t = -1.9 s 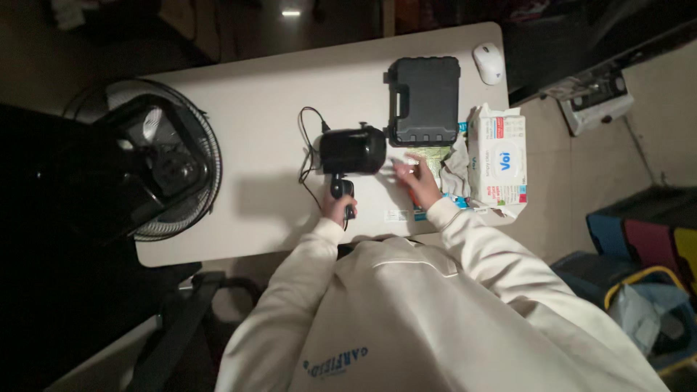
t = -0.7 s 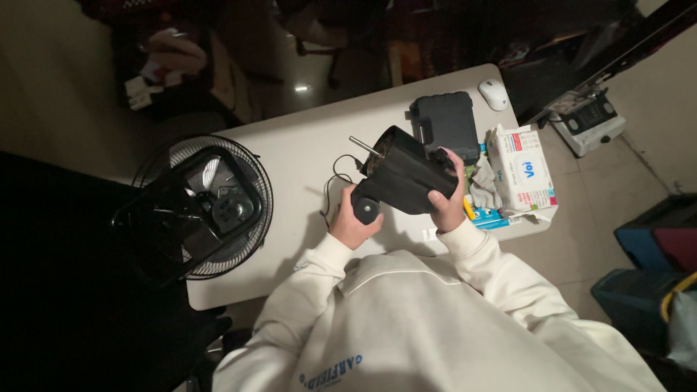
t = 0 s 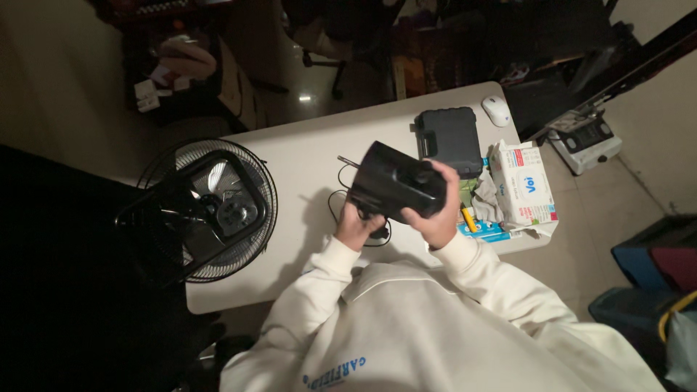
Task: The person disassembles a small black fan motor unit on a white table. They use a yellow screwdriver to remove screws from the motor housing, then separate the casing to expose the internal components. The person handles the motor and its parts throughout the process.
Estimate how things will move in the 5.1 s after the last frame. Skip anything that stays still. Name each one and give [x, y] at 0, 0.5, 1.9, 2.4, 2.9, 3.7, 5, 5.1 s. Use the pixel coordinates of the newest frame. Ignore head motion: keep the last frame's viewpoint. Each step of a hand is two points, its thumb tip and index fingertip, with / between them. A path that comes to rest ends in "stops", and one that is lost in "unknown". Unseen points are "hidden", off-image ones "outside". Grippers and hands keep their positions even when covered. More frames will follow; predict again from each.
black fan motor unit: [396, 185] [343, 198] [336, 214] [360, 202] [359, 197] [356, 192] [390, 174] [391, 181]
black plastic tool case: [449, 139] [449, 139] [449, 139] [444, 127] [450, 113] [444, 125] [443, 132] [443, 132]
left hand: [382, 218]/[372, 184] [302, 196]/[329, 173] [326, 206]/[349, 197] [330, 205]/[351, 198] [345, 189]/[365, 184] [346, 190]/[364, 185] [353, 190]/[389, 200] [356, 196]/[368, 194]
right hand: [401, 210]/[433, 162] [399, 208]/[398, 184] [451, 210]/[455, 201] [420, 167]/[415, 152] [433, 171]/[430, 141] [438, 162]/[438, 157] [405, 170]/[393, 167] [405, 178]/[393, 173]

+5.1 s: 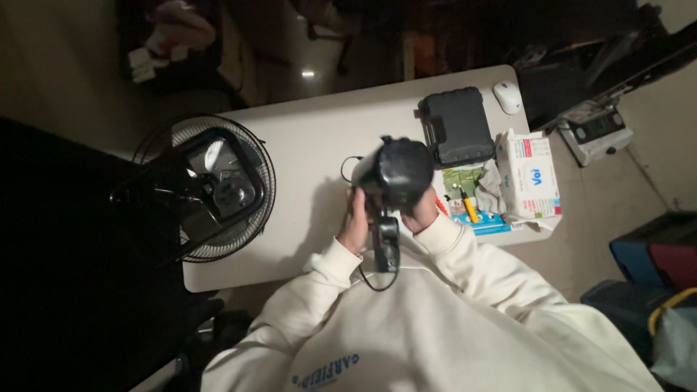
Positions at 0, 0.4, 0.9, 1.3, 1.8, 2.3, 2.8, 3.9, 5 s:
black fan motor unit: [394, 175] [389, 201] [365, 210] [379, 209] [388, 207] [393, 203] [398, 206] [394, 203] [391, 197]
left hand: [358, 191]/[370, 188] [344, 200]/[361, 183] [329, 187]/[363, 182] [332, 208]/[352, 179] [350, 200]/[353, 178] [348, 195]/[363, 181] [356, 195]/[369, 182] [346, 191]/[358, 180] [352, 194]/[353, 183]
right hand: [409, 173]/[396, 168] [411, 183]/[398, 185] [453, 180]/[442, 174] [409, 251]/[409, 240] [417, 242]/[405, 224] [425, 241]/[413, 218] [423, 228]/[418, 222] [426, 213]/[441, 210] [435, 194]/[442, 200]

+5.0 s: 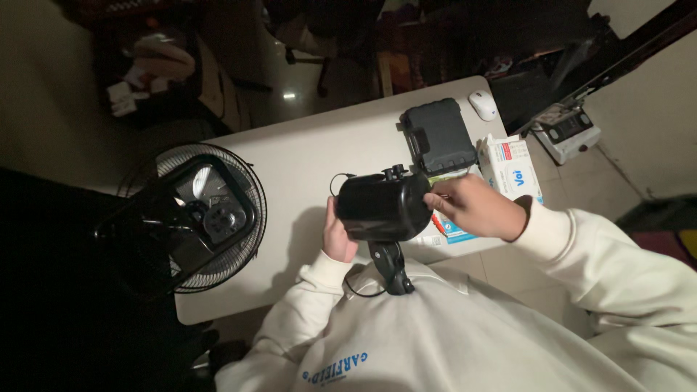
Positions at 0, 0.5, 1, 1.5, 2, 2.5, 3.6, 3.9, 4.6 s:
left hand: [345, 206]/[346, 196] [371, 218]/[362, 188] [356, 224]/[362, 194] [365, 211]/[359, 187] [365, 206]/[361, 184] [365, 209]/[363, 187] [363, 211]/[363, 191] stops
right hand: [427, 201]/[434, 206] [412, 207]/[428, 209] [425, 228]/[418, 217] [427, 210]/[426, 212] [427, 194]/[434, 211] [416, 206]/[423, 215] [422, 207]/[430, 226] [440, 224]/[439, 209] [436, 221]/[455, 211]

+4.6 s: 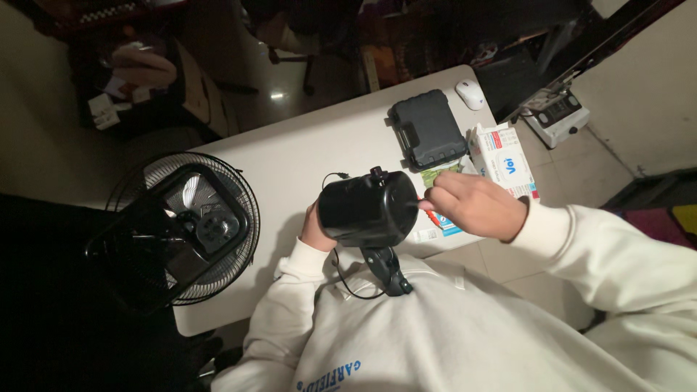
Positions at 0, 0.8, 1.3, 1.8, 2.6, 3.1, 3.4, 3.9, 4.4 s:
left hand: [350, 207]/[348, 189] [359, 205]/[359, 187] [363, 205]/[362, 184] [361, 204]/[359, 181] [341, 192]/[352, 181] [346, 194]/[353, 181] [337, 189]/[352, 181] [365, 218]/[363, 187] [344, 207]/[348, 187]
right hand: [424, 213]/[442, 201] [418, 211]/[438, 202] [424, 209]/[446, 201] [423, 210]/[441, 205] [426, 216]/[431, 205] [440, 222]/[434, 214] [413, 222]/[429, 209] [408, 223]/[430, 212] [411, 206]/[434, 203]

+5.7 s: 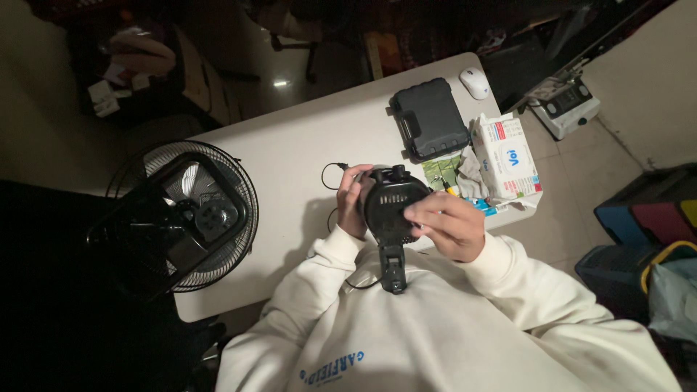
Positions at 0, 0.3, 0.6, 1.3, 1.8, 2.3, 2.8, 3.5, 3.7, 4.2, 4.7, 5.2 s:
black fan motor unit: [392, 204] [390, 203] [390, 203] [397, 207] [393, 203] [396, 203] [392, 203] [393, 208] [390, 207] [382, 218] [393, 214] [402, 206]
yellow screwdriver: [451, 191] [451, 191] [451, 191] [451, 191] [451, 191] [451, 191] [451, 191] [451, 191] [451, 191] [451, 191] [459, 189] [508, 185]
metal screwdriver bit: [414, 224] [407, 220] [410, 219] [406, 218] [403, 217] [416, 210] [423, 210] [434, 208] [433, 201] [432, 188] [431, 179] hidden
left hand: [356, 181]/[370, 166] [354, 182]/[365, 170] [355, 181]/[367, 171] [370, 178]/[383, 172] [357, 177]/[369, 174] [362, 179]/[371, 173] [361, 180]/[368, 173] [353, 181]/[364, 175] [350, 181]/[364, 175] [353, 185]/[363, 183] [361, 179]/[369, 176] [366, 178]/[373, 171]
right hand: [412, 227]/[413, 214] [401, 221]/[407, 210] [419, 211]/[407, 210] [427, 214]/[406, 218] [403, 223]/[393, 219] [416, 211]/[422, 226] [421, 214]/[419, 203] [445, 215]/[443, 203] [458, 202]/[464, 195] [417, 208]/[419, 208] [456, 197]/[462, 191] [495, 192]/[503, 184]

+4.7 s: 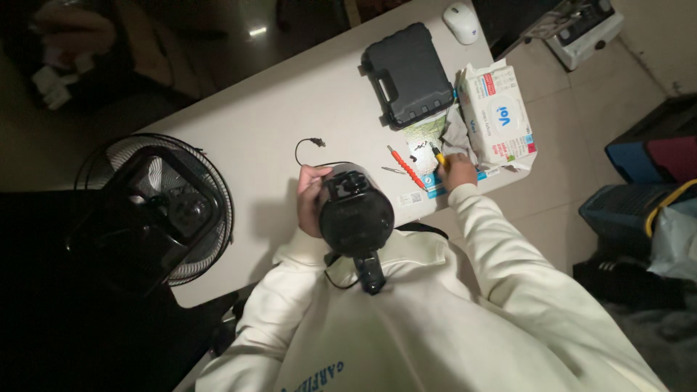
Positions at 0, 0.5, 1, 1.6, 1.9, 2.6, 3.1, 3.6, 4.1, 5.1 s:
yellow screwdriver: [440, 159] [466, 188] [400, 257] [399, 247] [385, 256] [382, 273] [384, 264] [390, 266] [402, 253] [433, 221]
right hand: [439, 166]/[445, 158] [458, 187]/[467, 178] [399, 248]/[403, 235] [396, 241]/[401, 231] [383, 247]/[386, 238] [388, 279]/[378, 251] [381, 256]/[398, 248] [381, 253]/[410, 256] [399, 240]/[403, 235] [439, 198]/[425, 200]

